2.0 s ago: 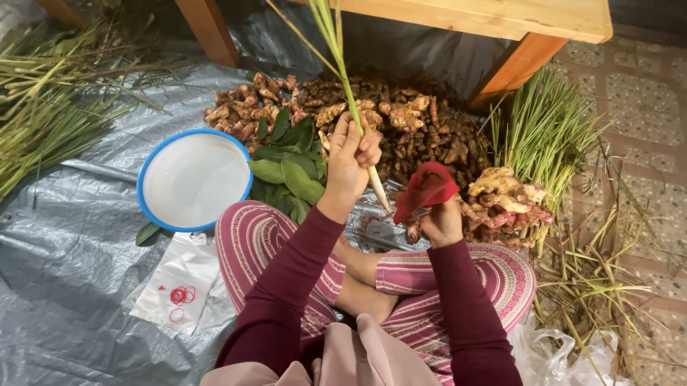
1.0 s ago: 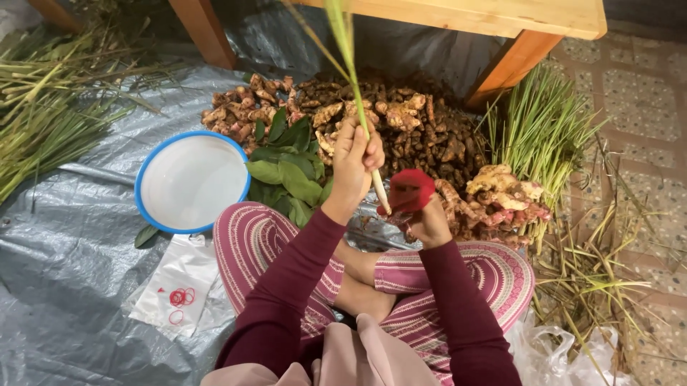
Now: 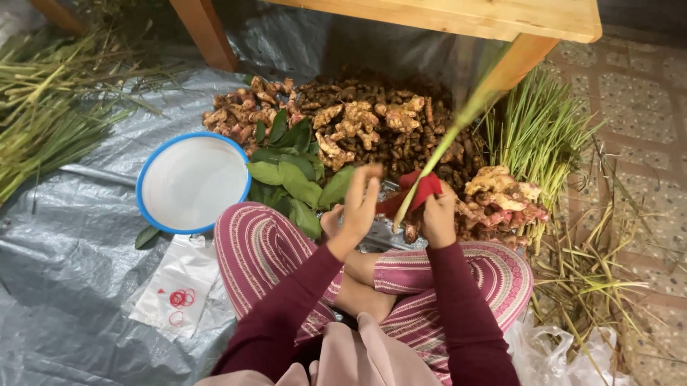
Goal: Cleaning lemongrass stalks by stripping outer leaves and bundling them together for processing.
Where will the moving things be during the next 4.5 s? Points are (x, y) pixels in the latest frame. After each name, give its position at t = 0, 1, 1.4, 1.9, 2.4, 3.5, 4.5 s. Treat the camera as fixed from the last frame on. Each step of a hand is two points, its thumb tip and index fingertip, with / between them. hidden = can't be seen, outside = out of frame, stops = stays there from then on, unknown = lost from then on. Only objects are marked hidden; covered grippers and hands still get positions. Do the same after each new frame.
lemongrass stalk: (438, 155) (443, 182) (429, 160) (432, 169) (431, 163) (407, 153) (442, 176)
red cloth: (414, 193) (439, 186) (406, 197) (416, 190) (417, 187) (385, 204) (440, 180)
left hand: (379, 180)/(386, 173) (393, 240)/(389, 254) (378, 215)/(386, 227) (384, 225)/(385, 233) (380, 223)/(380, 231) (369, 219)/(375, 219) (378, 232)/(380, 240)
right hand: (422, 175)/(406, 180) (457, 168)/(439, 175) (402, 186)/(398, 190) (423, 176)/(418, 175) (417, 177)/(414, 175) (378, 196)/(381, 197) (448, 170)/(445, 170)

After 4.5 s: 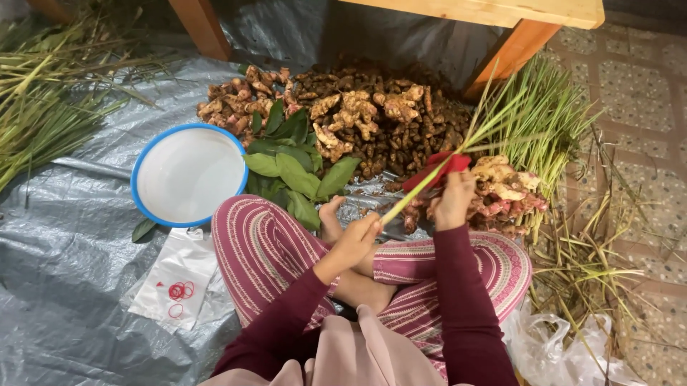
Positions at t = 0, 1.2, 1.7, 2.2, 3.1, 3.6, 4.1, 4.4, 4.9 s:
lemongrass stalk: (442, 165) (437, 173) (394, 180) (404, 228) (403, 151) (411, 147) (415, 176) (414, 192) (382, 189)
red cloth: (440, 169) (424, 179) (388, 210) (396, 239) (398, 168) (406, 159) (459, 153) (464, 147) (499, 150)
left hand: (378, 222)/(380, 231) (389, 241)/(389, 249) (365, 235)/(375, 233) (365, 278)/(374, 286) (351, 207)/(356, 198) (363, 199)/(370, 194) (363, 231)/(370, 224) (359, 244)/(366, 234) (343, 244)/(352, 245)
right hand: (448, 159)/(445, 160) (448, 162)/(430, 164) (392, 198)/(383, 207) (405, 225)/(392, 232) (394, 155)/(395, 164) (410, 145)/(407, 147) (456, 153)/(457, 141) (475, 149)/(479, 140) (510, 145)/(511, 134)

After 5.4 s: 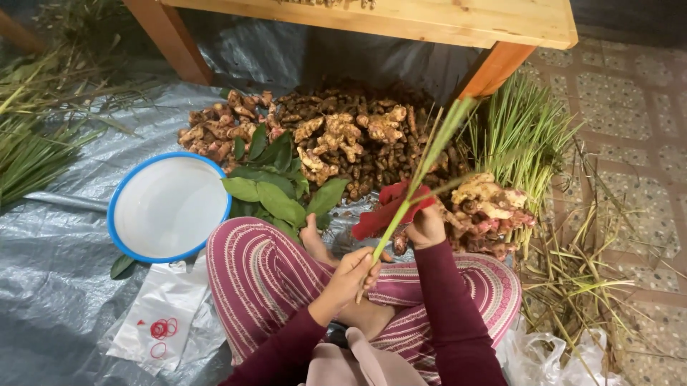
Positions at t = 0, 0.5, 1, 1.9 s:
lemongrass stalk: (409, 197) (390, 199) (400, 205) (383, 180)
red cloth: (393, 209) (397, 210) (409, 201) (422, 189)
left hand: (371, 255)/(387, 255) (372, 257)/(373, 259) (374, 262)/(377, 264) (362, 233)/(358, 235)
right hand: (416, 187)/(397, 194) (387, 200)/(391, 212) (419, 187)/(416, 187) (438, 175)/(434, 173)

